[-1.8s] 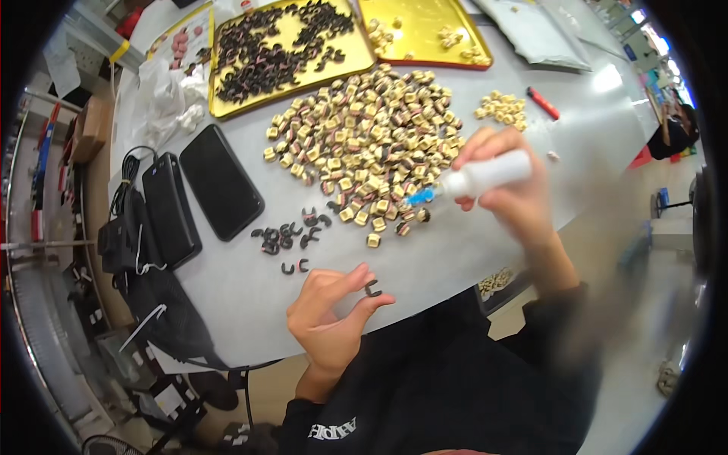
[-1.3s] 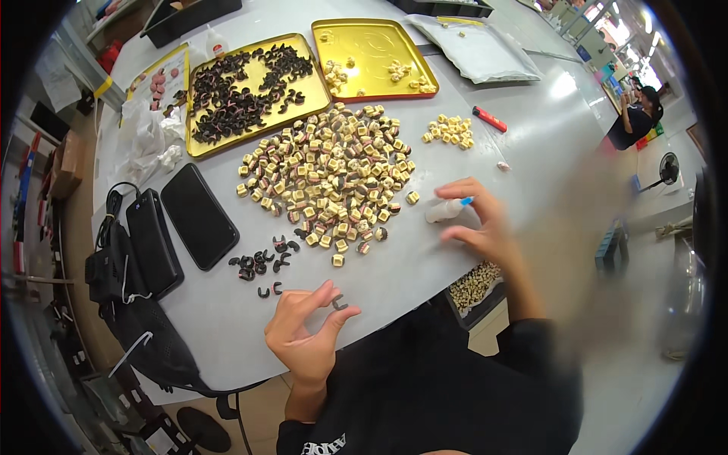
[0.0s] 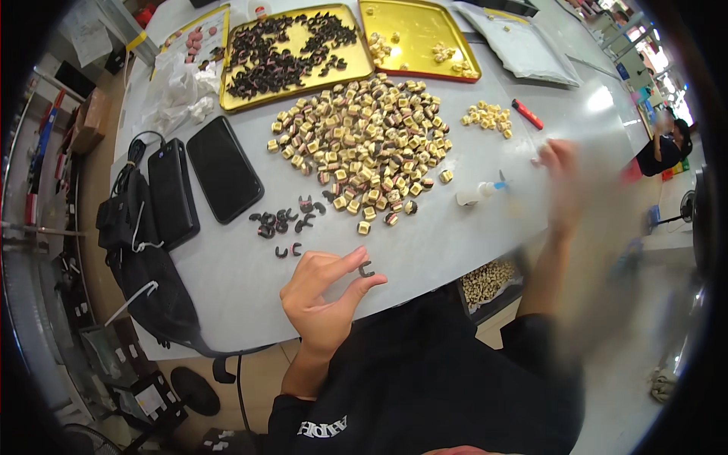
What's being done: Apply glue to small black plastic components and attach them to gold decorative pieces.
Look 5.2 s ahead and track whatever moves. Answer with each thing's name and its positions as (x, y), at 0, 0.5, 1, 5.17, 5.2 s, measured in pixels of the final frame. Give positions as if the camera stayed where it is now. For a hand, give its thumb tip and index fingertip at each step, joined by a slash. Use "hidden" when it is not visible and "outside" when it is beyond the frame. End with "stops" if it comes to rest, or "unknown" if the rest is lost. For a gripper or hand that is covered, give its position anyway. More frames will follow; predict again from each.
black C-shaped plastic piece: (365, 270) (379, 272) (385, 275) hidden hidden
left hand: (377, 275)/(360, 250) (387, 281)/(373, 254) (395, 282)/(387, 256) outside outside
right hand: (544, 155)/(549, 146) (400, 266)/(402, 238) (403, 272)/(397, 240) (400, 190)/(399, 170) (398, 191)/(395, 169)

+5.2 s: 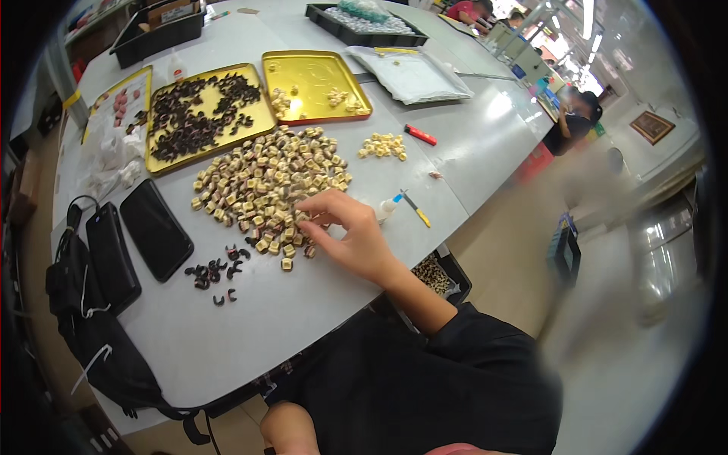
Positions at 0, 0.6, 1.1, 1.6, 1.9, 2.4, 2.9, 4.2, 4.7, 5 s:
white glue bottle with blue nozzle: (386, 208) (386, 208) (386, 208) (386, 208) (386, 208) (386, 208) (386, 208) (367, 228) (376, 241) (372, 237)
black C-shaped plastic piece: hidden hidden hidden (248, 289) (256, 311) (278, 315) (295, 297) (316, 303) (327, 308) (333, 309)
right hand: (308, 227)/(302, 208) (269, 260)/(247, 244) (257, 276)/(245, 266) (267, 295)/(257, 292) (279, 314)/(266, 312) (392, 251)/(424, 219) (374, 222)/(379, 195) (374, 218)/(357, 202) (414, 214)/(364, 208) (397, 218)/(356, 209)

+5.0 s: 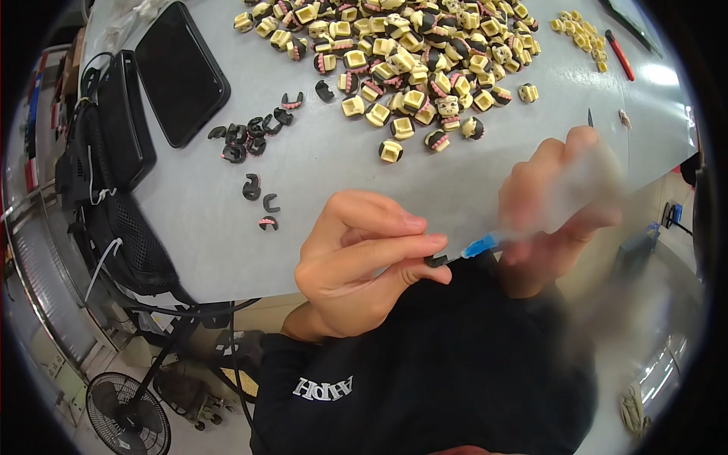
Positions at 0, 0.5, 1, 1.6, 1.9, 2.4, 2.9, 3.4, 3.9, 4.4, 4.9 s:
white glue bottle with blue nozzle: (563, 199) (556, 205) (556, 204) (560, 207) (560, 206) (618, 182) (538, 147) (547, 152) stops
black C-shaped plastic piece: (436, 260) (435, 261) (435, 261) (437, 257) (434, 255) (421, 246) (404, 231) (408, 230) (419, 248) (434, 256) (442, 262)
gold decorative piece: hidden hidden hidden hidden hidden hidden hidden (600, 67) (522, 260) (451, 254) (452, 260)
left hand: (452, 276)/(436, 242) (457, 284)/(436, 242) (457, 286)/(436, 242) (453, 281)/(432, 240) (453, 281)/(429, 236) (436, 256)/(425, 228) (416, 240)/(407, 215) (420, 238)/(408, 214) (433, 257)/(429, 236) (439, 265)/(437, 241) (438, 260)/(447, 247)
right hand: (624, 218)/(556, 123) (620, 228)/(555, 146) (614, 225)/(561, 132) (614, 233)/(575, 123) (613, 232)/(573, 124) (648, 214)/(631, 147) (531, 162)/(546, 131) (599, 73)/(606, 63) (517, 263)/(536, 243) (462, 263)/(448, 214) (465, 275)/(445, 218)

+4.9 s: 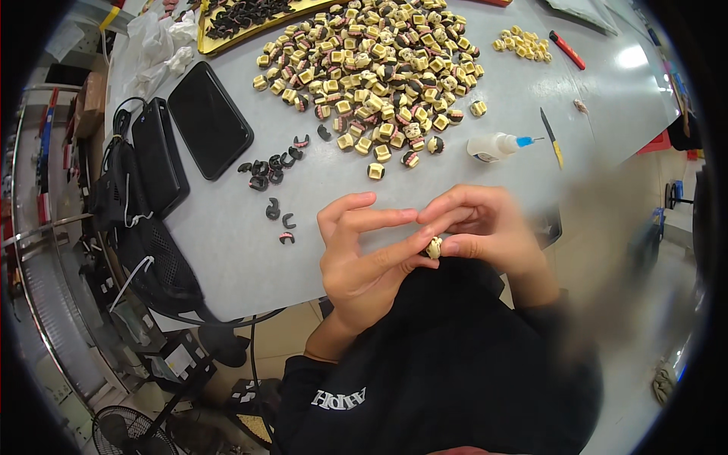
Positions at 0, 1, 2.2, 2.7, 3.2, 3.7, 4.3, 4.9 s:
white glue bottle with blue nozzle: (495, 147) (495, 147) (495, 147) (495, 147) (495, 147) (495, 147) (495, 147) (512, 143)
black C-shaped plastic piece: (427, 249) (438, 201) hidden hidden hidden hidden hidden hidden
gold decorative piece: (435, 247) (443, 207) hidden hidden hidden hidden hidden hidden
black C-shaped piece with pink trim: (287, 238) (287, 238) (287, 238) (287, 238) (287, 238) (315, 237) (356, 237) (368, 226)
left hand: (427, 254)/(427, 234) (410, 233)/(412, 205) (408, 444)/(561, 407) outside (387, 314)/(391, 266) (292, 244)/(283, 233) (350, 242)/(338, 233) (379, 242)/(368, 236)
right hand: (444, 252)/(424, 215) (444, 213)/(425, 180) (562, 66)/(556, 51) (479, 41)/(465, 19) (505, 40)/(493, 17) (518, 42)/(504, 21) (557, 157)/(549, 113) (525, 165)/(503, 119)

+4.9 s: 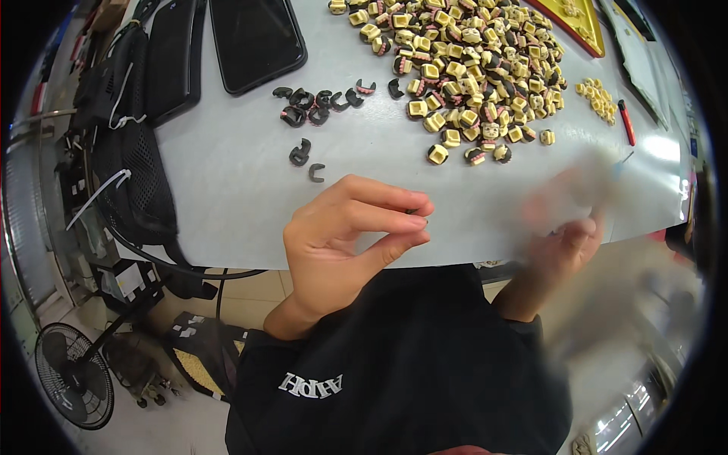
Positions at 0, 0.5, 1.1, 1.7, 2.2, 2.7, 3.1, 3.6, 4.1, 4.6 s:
white glue bottle with blue nozzle: (580, 191) (544, 192) (531, 211) (518, 213) (515, 211) (521, 211) (520, 208) (522, 203) (603, 177) (588, 161)
black C-shaped piece with pink trim: (414, 214) (420, 228) (422, 237) (430, 240) (430, 239) (428, 239) (434, 240) (428, 240) (416, 241) (410, 236)
left hand: (416, 234)/(413, 225) (415, 239)/(407, 205) (423, 245)/(408, 215) (430, 249)/(412, 213) (430, 253)/(405, 214) (429, 254)/(401, 208) (428, 249)/(412, 206) (430, 258)/(399, 206) (416, 250)/(395, 212) (409, 239)/(390, 207)
right hand: (584, 217)/(574, 163) (569, 218)/(541, 167) (585, 215)/(540, 172) (572, 211)/(528, 178) (571, 210)/(529, 179) (578, 210)/(535, 178) (575, 212)/(535, 175) (574, 207)/(535, 173) (603, 186)/(605, 168) (576, 173)/(599, 148)

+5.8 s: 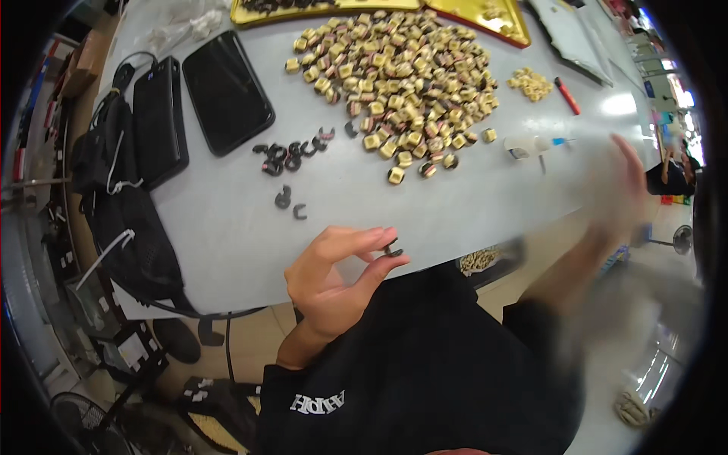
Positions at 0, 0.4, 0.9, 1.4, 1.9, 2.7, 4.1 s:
black C-shaped piece with pink trim: (392, 248) (400, 249) (405, 254) (421, 221) hidden hidden (413, 314)
gold decorative piece: hidden (439, 231) (415, 250) (430, 226) hidden hidden (418, 316)
left hand: (392, 255)/(368, 229) (403, 256)/(389, 230) (407, 261)/(394, 236) (403, 249)/(370, 217) (366, 241)/(337, 221) (316, 239)/(320, 220) (339, 242)/(348, 228)
right hand: (606, 144)/(609, 131) (440, 238)/(441, 213) (420, 250)/(413, 217) (428, 233)/(411, 204) (452, 184)/(438, 178) (407, 281)/(386, 274) (426, 320)/(404, 312)

